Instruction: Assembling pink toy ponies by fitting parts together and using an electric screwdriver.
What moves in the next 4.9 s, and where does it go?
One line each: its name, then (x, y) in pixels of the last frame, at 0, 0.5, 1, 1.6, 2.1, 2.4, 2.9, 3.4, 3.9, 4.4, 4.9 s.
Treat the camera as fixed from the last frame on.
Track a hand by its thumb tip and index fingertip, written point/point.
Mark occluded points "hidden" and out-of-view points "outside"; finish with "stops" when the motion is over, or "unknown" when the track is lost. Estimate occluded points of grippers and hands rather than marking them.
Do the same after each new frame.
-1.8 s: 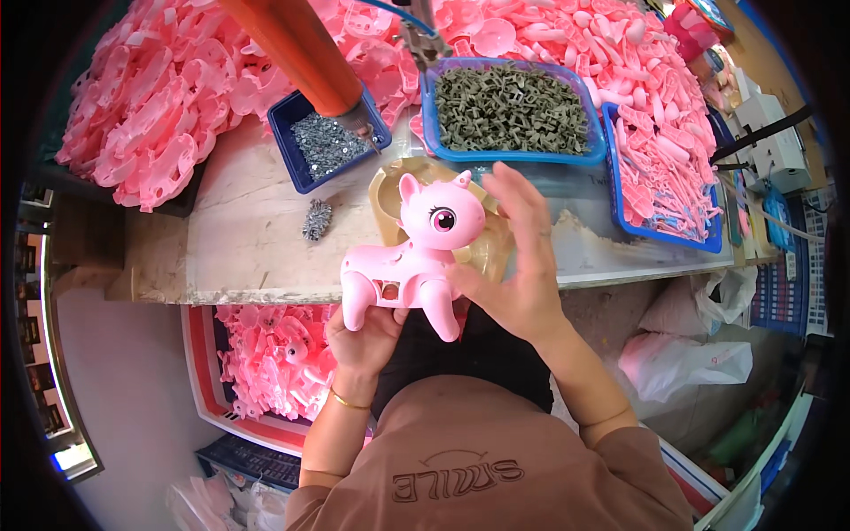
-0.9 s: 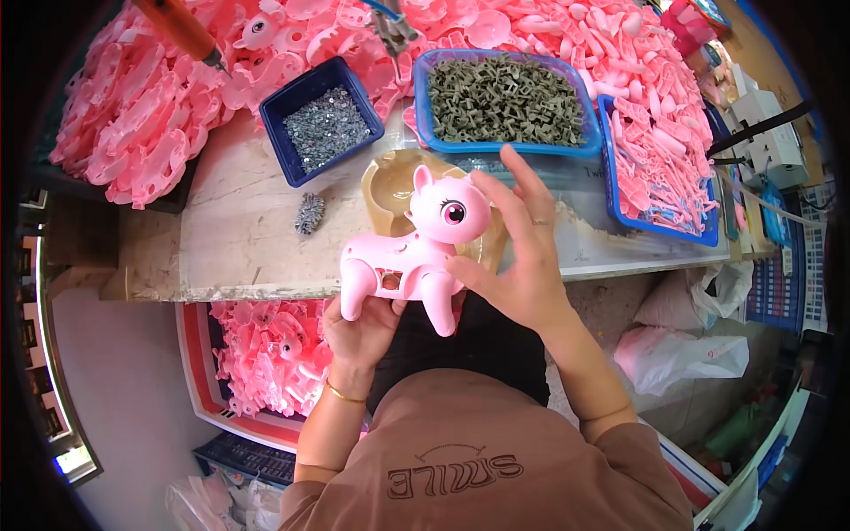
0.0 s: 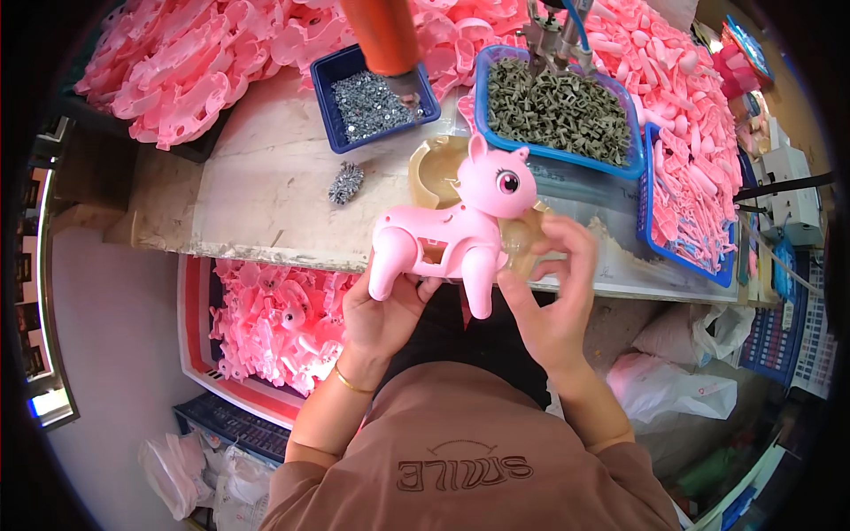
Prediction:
assembled pink toy pony: (449, 226) (468, 210) (470, 207) (477, 210) (468, 212) (435, 225) hidden hidden hidden hidden hidden
pink pony leg piece: hidden hidden hidden hidden hidden hidden hidden (676, 95) (634, 165) (510, 252) (507, 244)
left hand: (374, 254)/(404, 219) (387, 258)/(408, 218) (397, 255)/(408, 220) (421, 262)/(421, 228) (406, 262)/(403, 218) (377, 290)/(364, 230) (234, 367)/(226, 337) (332, 323)/(335, 274) (503, 272)/(522, 222) (486, 280)/(495, 244) (492, 289)/(507, 269)
right hand: (489, 281)/(526, 225) (467, 281)/(516, 197) (469, 266)/(512, 200) (483, 264)/(518, 204) (467, 278)/(517, 199) (447, 308)/(483, 218) (601, 170)/(601, 158) (675, 102)/(683, 92) (635, 183)/(646, 160) (672, 185)/(676, 169) (719, 164)/(723, 164)

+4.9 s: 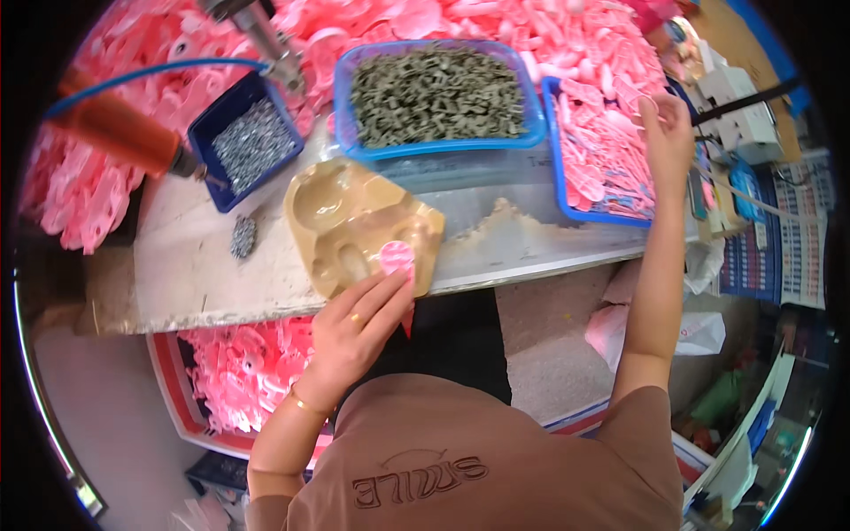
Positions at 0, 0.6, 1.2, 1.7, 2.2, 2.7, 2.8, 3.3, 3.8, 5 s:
pink pony leg piece: (397, 260) (398, 271) (399, 282) stops
pink pony leg piece: hidden (352, 270) (357, 288) stops
pink pony body half shell: hidden hidden (108, 195) (310, 275) (372, 234) (374, 235) (371, 234) (373, 234) (372, 232) (355, 229)
left hand: (401, 306)/(406, 285) (361, 326)/(366, 313) (116, 235)/(103, 225) (302, 327)/(315, 301) (380, 281)/(365, 225) (375, 276)/(360, 219) (375, 275)/(359, 221) (376, 274)/(359, 227) (389, 229)/(381, 170) (364, 213)/(377, 202)
right hand: (639, 101)/(645, 99) (361, 263)/(349, 241) (379, 264)/(371, 246) (408, 222)/(400, 210) (427, 252)/(414, 204) (424, 261)/(409, 217) (425, 255)/(409, 218) (446, 89)/(442, 78) (413, 165)/(408, 154) (616, 143)/(619, 137)

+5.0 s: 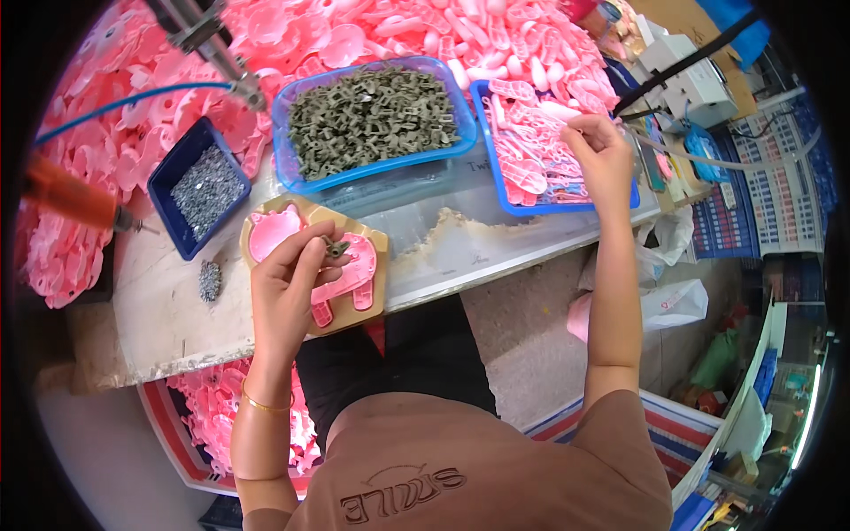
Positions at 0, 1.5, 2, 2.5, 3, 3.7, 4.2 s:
small olive-grey plastic connector: (335, 248) (333, 281) (310, 275) (314, 280) (313, 277) stops
thin pink linkage rod: (568, 123) (352, 273) (344, 272) (337, 270) (340, 264) (330, 268) (330, 268)
orange electric screwdriver: (69, 194) (69, 194) (69, 194) (69, 194) (69, 194) (102, 155) (131, 122)
left hand: (318, 240)/(331, 227) (314, 258)/(334, 251) (260, 281)/(259, 266) (327, 311)/(315, 288) (325, 310)/(317, 286) (211, 228)/(208, 228) (219, 213)/(214, 211)
right hand: (562, 133)/(565, 127) (361, 281)/(341, 266) (328, 278)/(324, 264) (349, 272)/(346, 261) (364, 260)/(376, 253) unknown

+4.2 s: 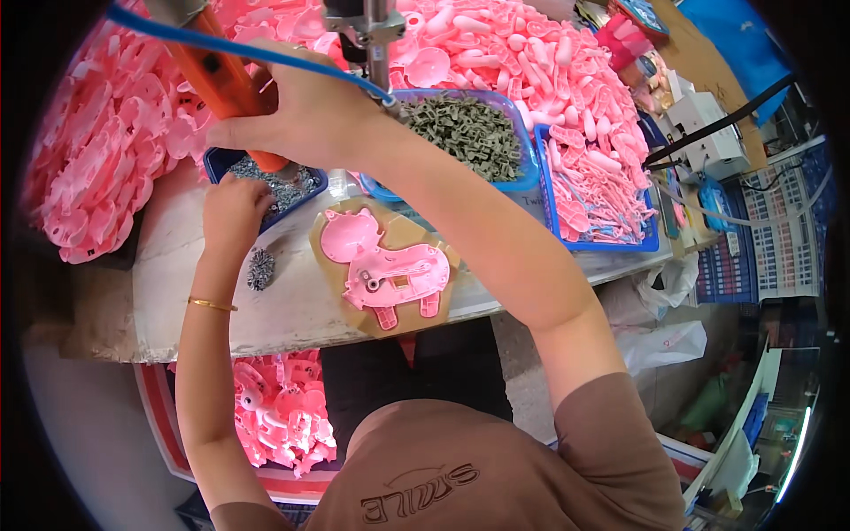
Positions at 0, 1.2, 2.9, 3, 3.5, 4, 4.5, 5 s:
pink pony body half shell: (388, 265) (392, 267) (394, 261) (393, 260) (401, 258) (390, 265) (240, 422) hidden
orange electric screwdriver: (223, 82) (466, 118) (190, 42) stops
black screwdriver with blue feed tube: (365, 29) hidden (396, 50) (391, 42) (444, 115) (399, 110) outside outside
left hand: (268, 206)/(263, 203) (410, 290)/(398, 267) (400, 313)/(395, 280) (400, 311)/(393, 278) (407, 309)/(394, 285) (389, 315)/(385, 293) (222, 449)/(212, 429) (328, 376)/(328, 332)
right hand: (211, 150)/(224, 77) (379, 205)/(377, 175) unknown

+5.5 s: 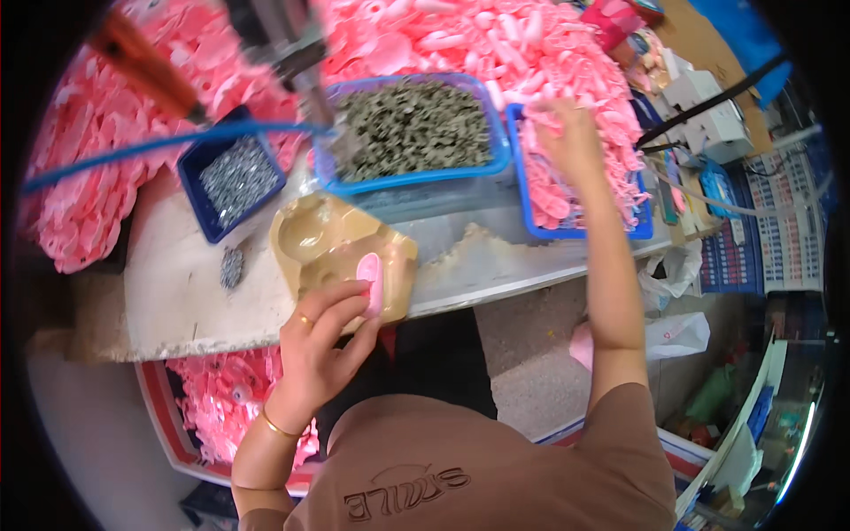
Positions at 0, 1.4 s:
pink pony leg piece: (369, 284) (387, 289)
left hand: (370, 321)/(363, 302) (73, 213)/(68, 204)
right hand: (527, 131)/(527, 114) (390, 278)/(380, 266)

